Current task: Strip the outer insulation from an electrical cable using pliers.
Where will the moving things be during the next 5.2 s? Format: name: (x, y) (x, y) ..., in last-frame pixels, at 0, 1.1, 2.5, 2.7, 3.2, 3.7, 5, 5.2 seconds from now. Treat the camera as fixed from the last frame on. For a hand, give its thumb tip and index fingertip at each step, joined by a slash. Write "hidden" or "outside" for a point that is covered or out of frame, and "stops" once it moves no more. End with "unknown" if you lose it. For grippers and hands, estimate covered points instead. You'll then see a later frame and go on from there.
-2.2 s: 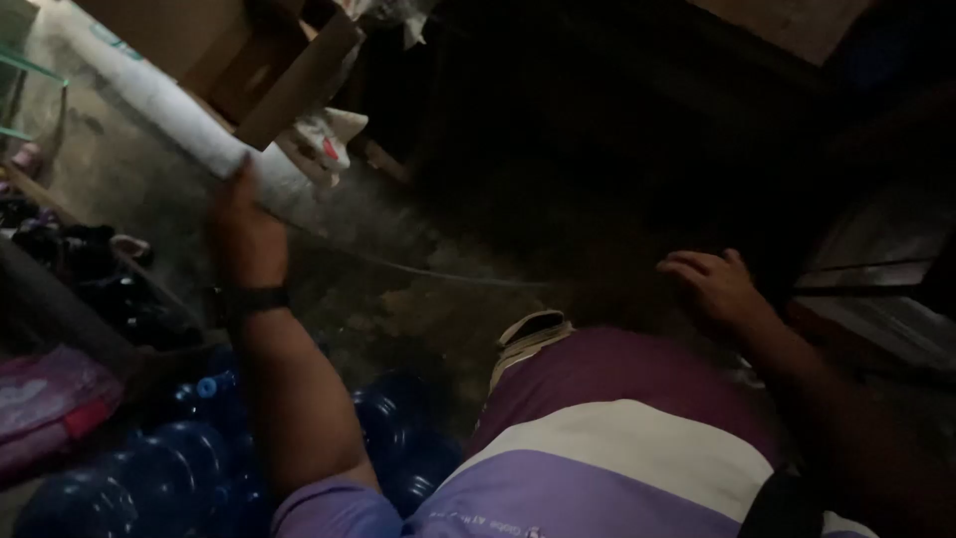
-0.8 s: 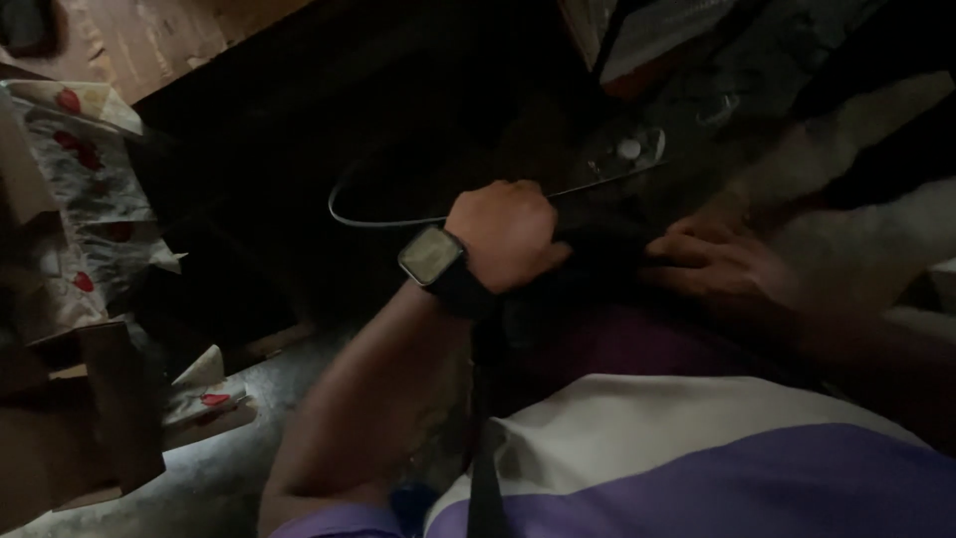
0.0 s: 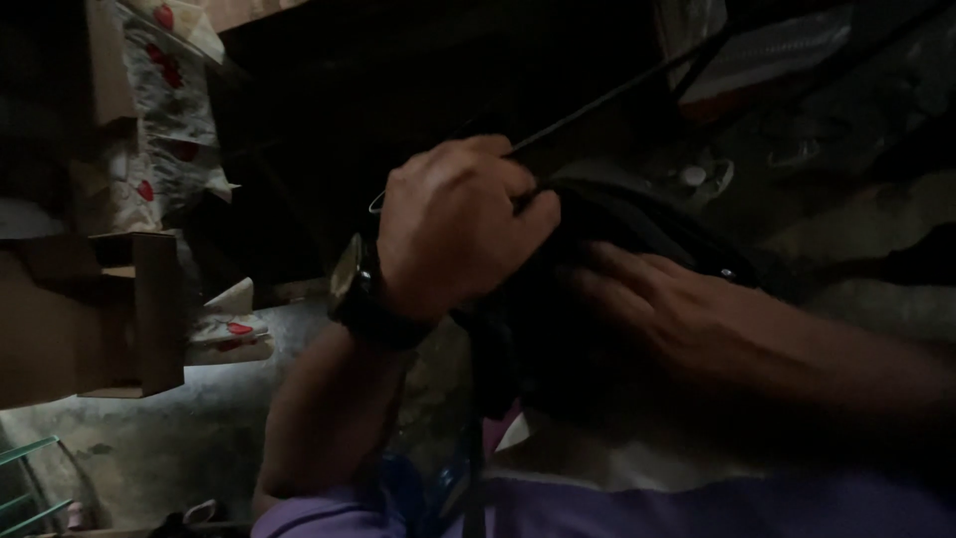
orange-handled pliers: hidden hidden (86, 372) (86, 372) (165, 409) (249, 449) (473, 281) (796, 190)
open brown cardboard box: (90, 317) (90, 317) (106, 392) (71, 358) outside stops
left hand: (549, 190)/(513, 204) (381, 370)/(376, 327) (250, 344)/(240, 344) (243, 307)/(229, 322) (284, 316)/(284, 319) (338, 404)/(312, 393) (553, 240)/(542, 212) (490, 183)/(519, 180)
right hand: (754, 334)/(722, 292) (525, 349)/(504, 309) (518, 120)/(513, 124) (505, 129)/(505, 131) unknown

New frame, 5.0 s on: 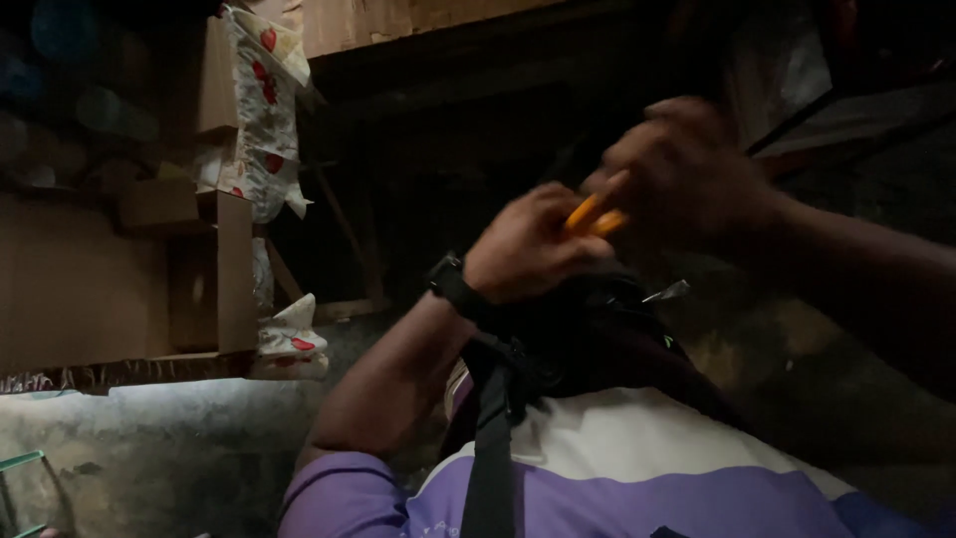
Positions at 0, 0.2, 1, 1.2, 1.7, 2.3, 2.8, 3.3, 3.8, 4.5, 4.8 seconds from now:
thin dark electrical cable: hidden hidden (555, 176) (548, 181) (554, 190) (552, 200) (490, 171) (504, 178) (496, 179) (482, 190) (477, 188)
orange-handled pliers: (593, 215) (774, 212) (747, 278) (734, 288) (737, 295) (752, 273) (787, 289) (782, 314) (775, 317) (763, 316) (754, 310)
left hand: (597, 241)/(587, 223) (558, 192)/(577, 194) (630, 287)/(660, 270) (632, 295)/(668, 280) (642, 300)/(675, 284) (655, 278)/(675, 252) (642, 232)/(695, 216) (655, 256)/(697, 246) (646, 259)/(683, 260) (645, 272)/(666, 267) (645, 277)/(668, 269)
right hand: (620, 227)/(616, 191) (766, 249)/(751, 234) (715, 338)/(702, 295) (702, 355)/(695, 304) (705, 368)/(705, 311) (738, 346)/(725, 293) (832, 377)/(761, 299) (843, 400)/(754, 308) (850, 405)/(760, 313) (840, 395)/(761, 322) (837, 388)/(766, 321)

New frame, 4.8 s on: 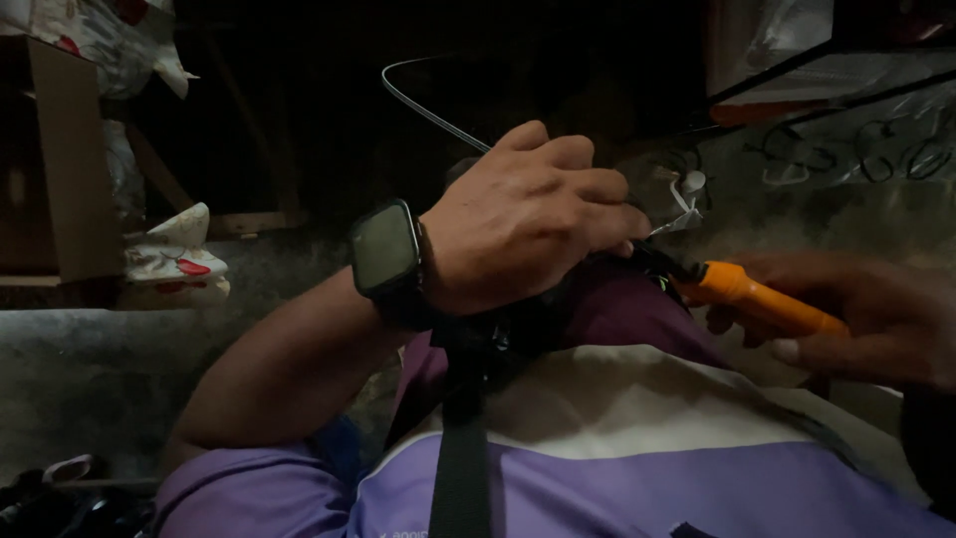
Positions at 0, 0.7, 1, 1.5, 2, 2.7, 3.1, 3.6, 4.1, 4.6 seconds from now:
thin dark electrical cable: (421, 111) (416, 126) (414, 144) (431, 171) (425, 172) (423, 168) (421, 161) (422, 157) (416, 156) (473, 154)
orange-handled pliers: (727, 284) (725, 276) (747, 285) (765, 291) (754, 299) (750, 297) (738, 293) (734, 287) (727, 285) (684, 211)
left hand: (614, 238)/(639, 231) (606, 238)/(622, 230) (617, 246)/(632, 217) (632, 270)/(645, 233) (627, 277)/(646, 246) (627, 281)/(649, 248) (625, 282)/(643, 257) (614, 269)/(636, 249) (607, 270)/(633, 252) (582, 206)/(594, 168)
right hand: (776, 357)/(717, 287) (772, 351)/(718, 284) (814, 354)/(746, 286) (842, 353)/(760, 302) (823, 356)/(752, 309) (832, 353)/(747, 310) (827, 350)/(747, 300) (812, 336)/(797, 317) (807, 335)/(758, 306) (683, 263)/(668, 224)

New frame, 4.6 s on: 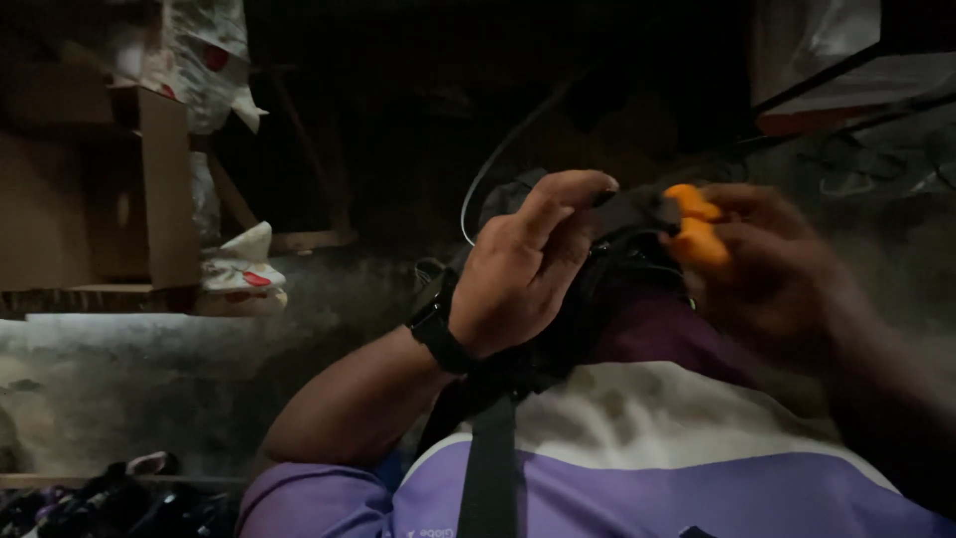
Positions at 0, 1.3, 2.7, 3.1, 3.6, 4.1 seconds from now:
thin dark electrical cable: (481, 176) (500, 163) (583, 133) (412, 124) (522, 231) (547, 97)
orange-handled pliers: (696, 229) (641, 241) (643, 238) (730, 168) (704, 180) (788, 160)
left hand: (589, 226)/(600, 190) (568, 220)/(577, 183) (561, 213)/(565, 211) (213, 164)/(197, 151) (520, 176)/(539, 133) (526, 162)/(539, 138)
right hand: (695, 282)/(680, 242) (652, 288)/(637, 255) (648, 287)/(623, 248) (727, 199)/(705, 186) (697, 235)/(688, 194) (757, 205)/(758, 165)

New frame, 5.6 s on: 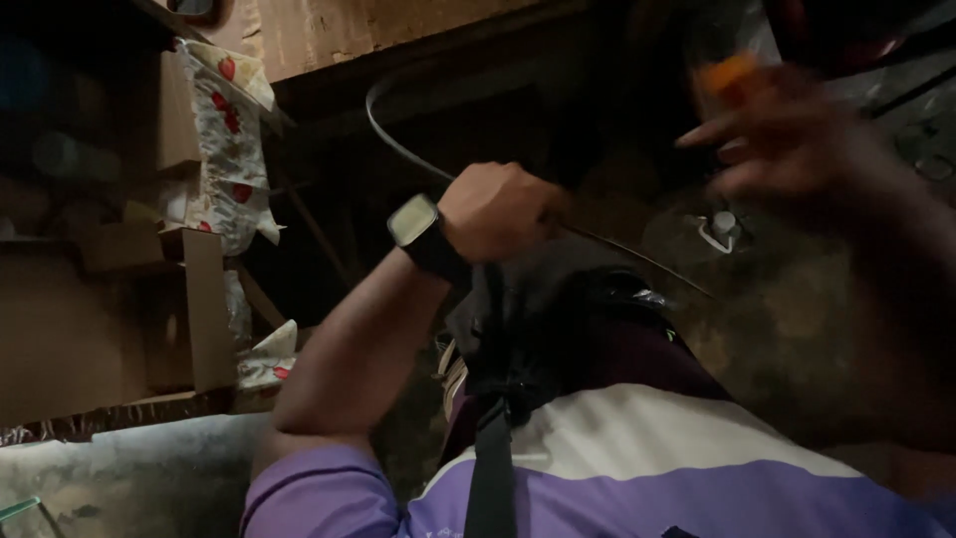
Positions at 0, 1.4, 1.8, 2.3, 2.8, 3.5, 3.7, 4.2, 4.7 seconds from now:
thin dark electrical cable: (418, 161) (483, 141) (465, 147) (461, 149) (469, 142) (474, 150) (490, 154) (484, 130) (561, 166)
orange-handled pliers: (726, 81) (627, 169) (637, 170) (625, 175) (608, 194) (622, 213) (643, 232) (714, 305) (732, 314)
left hand: (548, 223)/(562, 215) (599, 219)/(581, 170) (594, 217)/(570, 173) (586, 213)/(568, 187) (565, 202)/(562, 185) (566, 203)/(563, 180) (561, 202)/(556, 176) (531, 171)/(529, 152) (567, 175)/(567, 157)
right hand: (696, 200)/(693, 147) (619, 222)/(612, 214) (619, 227)/(609, 209) (616, 230)/(615, 223) (616, 236)/(606, 230) (629, 244)/(635, 263) (648, 266)/(658, 287) (717, 329)/(703, 333) (735, 343)/(730, 334)

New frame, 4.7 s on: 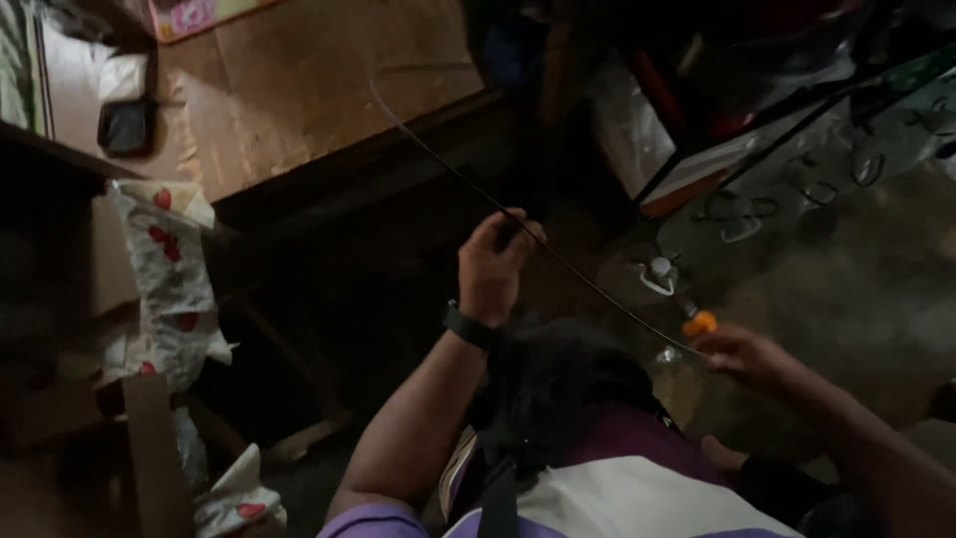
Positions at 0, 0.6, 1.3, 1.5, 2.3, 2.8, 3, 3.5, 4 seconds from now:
thin dark electrical cable: (515, 220) (505, 199) (491, 169) (488, 177) (516, 173) (516, 151) (525, 151) (553, 154) (682, 148)
orange-handled pliers: (699, 324) (881, 190) (627, 236) (655, 271) (691, 221) (594, 176) (583, 187) (635, 261) (734, 356)
left hand: (526, 233)/(523, 216) (570, 250)/(566, 242) (563, 218)/(553, 200) (527, 201)/(518, 186) (534, 189)/(529, 174) (549, 191)/(544, 170) (557, 195)/(550, 175) (565, 171)/(549, 144) (698, 128)/(694, 91)
right hand: (709, 352)/(702, 343) (842, 230)/(812, 210) (625, 277)/(617, 253) (647, 306)/(648, 295) (672, 265)/(673, 233) (575, 225)/(580, 189) (571, 222)/(570, 208) (634, 296)/(625, 283) (721, 369)/(718, 362)

